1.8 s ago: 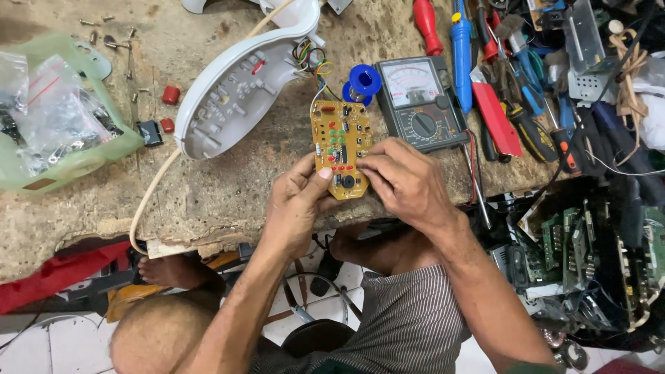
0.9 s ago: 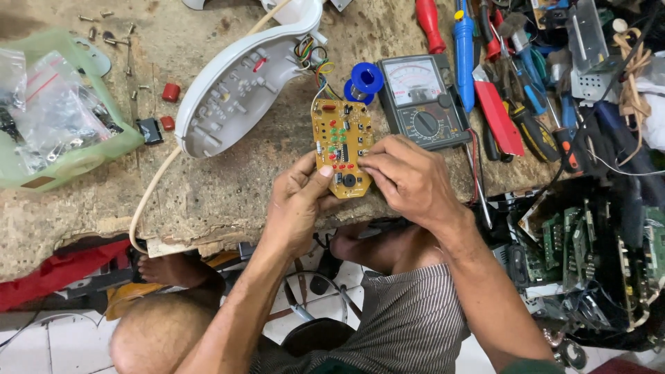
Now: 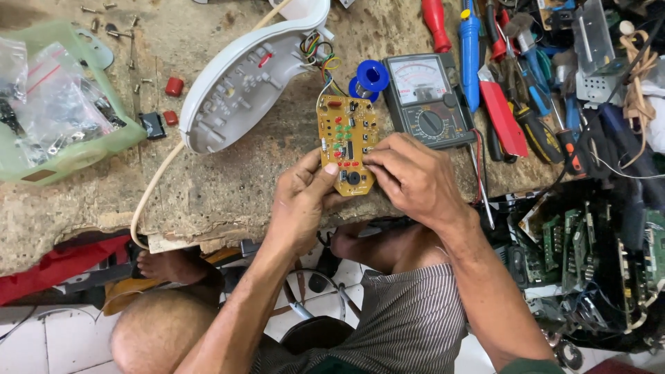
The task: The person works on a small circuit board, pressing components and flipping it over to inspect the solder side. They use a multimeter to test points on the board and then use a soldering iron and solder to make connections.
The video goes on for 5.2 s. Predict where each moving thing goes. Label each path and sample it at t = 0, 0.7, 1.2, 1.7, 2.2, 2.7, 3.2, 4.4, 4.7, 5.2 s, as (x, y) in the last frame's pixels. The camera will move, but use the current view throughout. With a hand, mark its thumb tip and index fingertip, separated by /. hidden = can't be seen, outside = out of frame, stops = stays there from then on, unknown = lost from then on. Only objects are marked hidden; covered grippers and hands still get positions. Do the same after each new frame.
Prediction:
left hand: (337, 165)/(341, 143) (339, 168)/(344, 143) (330, 169)/(335, 145) (358, 170)/(357, 165) (349, 169)/(351, 168) stops
right hand: (370, 160)/(365, 162) (367, 165)/(367, 167) (387, 165)/(388, 147) (370, 168)/(373, 155) (368, 170)/(373, 154) (368, 169)/(375, 154) (359, 170)/(364, 162) (359, 168)/(361, 164) (362, 169)/(364, 164) (360, 168)/(366, 161)

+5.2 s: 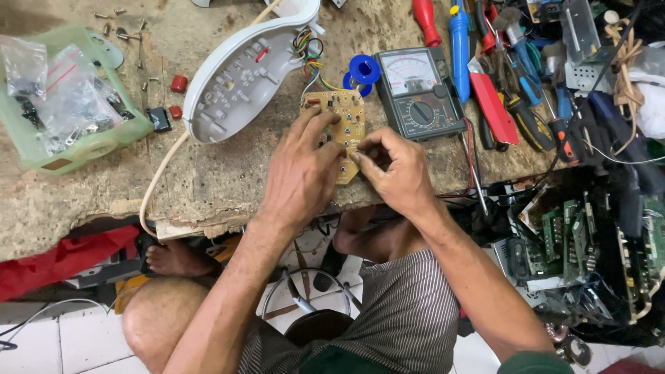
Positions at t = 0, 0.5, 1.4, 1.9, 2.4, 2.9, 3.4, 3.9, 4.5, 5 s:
left hand: (340, 152)/(342, 158) (341, 155)/(341, 158) (342, 155)/(338, 157) (342, 154)/(341, 156) (342, 157)/(340, 153) (345, 145)/(341, 152) (340, 154)/(340, 152) (337, 150)/(332, 159) (343, 144)/(333, 155) (326, 152)/(336, 147)
right hand: (353, 155)/(358, 147) (351, 154)/(359, 149) (353, 157)/(358, 141) (353, 155)/(358, 140) (353, 156)/(357, 141) (359, 152)/(361, 128) (375, 150)/(376, 128) unknown

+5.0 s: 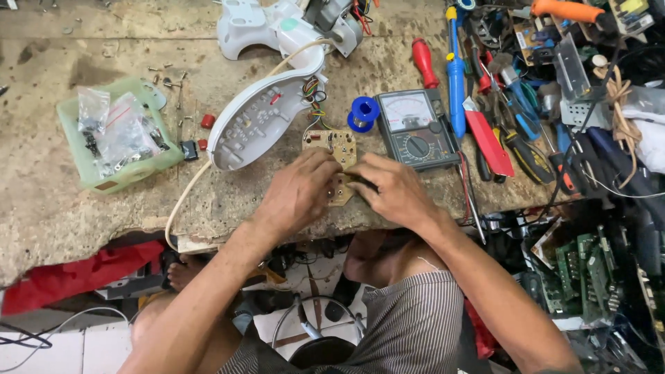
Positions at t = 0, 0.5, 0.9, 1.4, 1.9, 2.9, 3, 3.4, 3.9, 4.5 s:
tiny push-button switch: hidden (340, 175) (343, 161) (344, 165) stops
left hand: (327, 180)/(336, 176) (325, 189)/(332, 166) (336, 173)/(342, 163) stops
right hand: (350, 186)/(347, 176) (345, 176)/(345, 174) (345, 163)/(346, 160) (347, 167)/(344, 165) (348, 163)/(345, 167) (349, 161)/(344, 165) (349, 161)/(344, 165) (345, 164)/(343, 162) (344, 165)/(345, 164) (348, 168)/(347, 169)

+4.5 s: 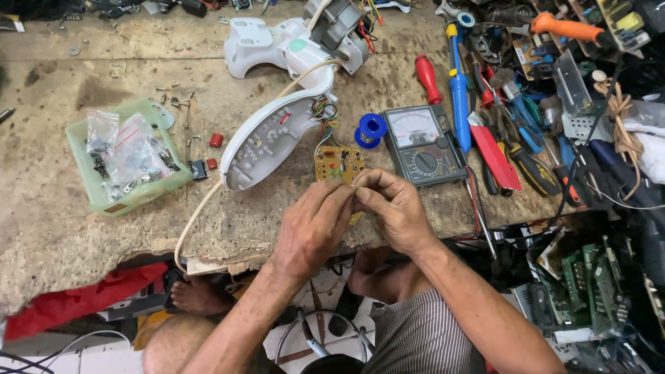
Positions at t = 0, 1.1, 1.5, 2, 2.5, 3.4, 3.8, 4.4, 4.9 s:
left hand: (352, 194)/(354, 187) (356, 198)/(358, 193) (356, 199)/(358, 194) (355, 196)/(361, 188) (352, 195)/(354, 190) (327, 197)/(324, 184) (327, 201)/(311, 175) (328, 200)/(320, 178) (327, 202)/(319, 178)
right hand: (361, 187)/(360, 188) (361, 190)/(358, 190) (362, 189)/(359, 191) (364, 189)/(362, 191) (364, 194)/(360, 193) (362, 192)/(361, 190) (362, 196)/(361, 194) (364, 197)/(363, 196) (358, 200)/(355, 201)

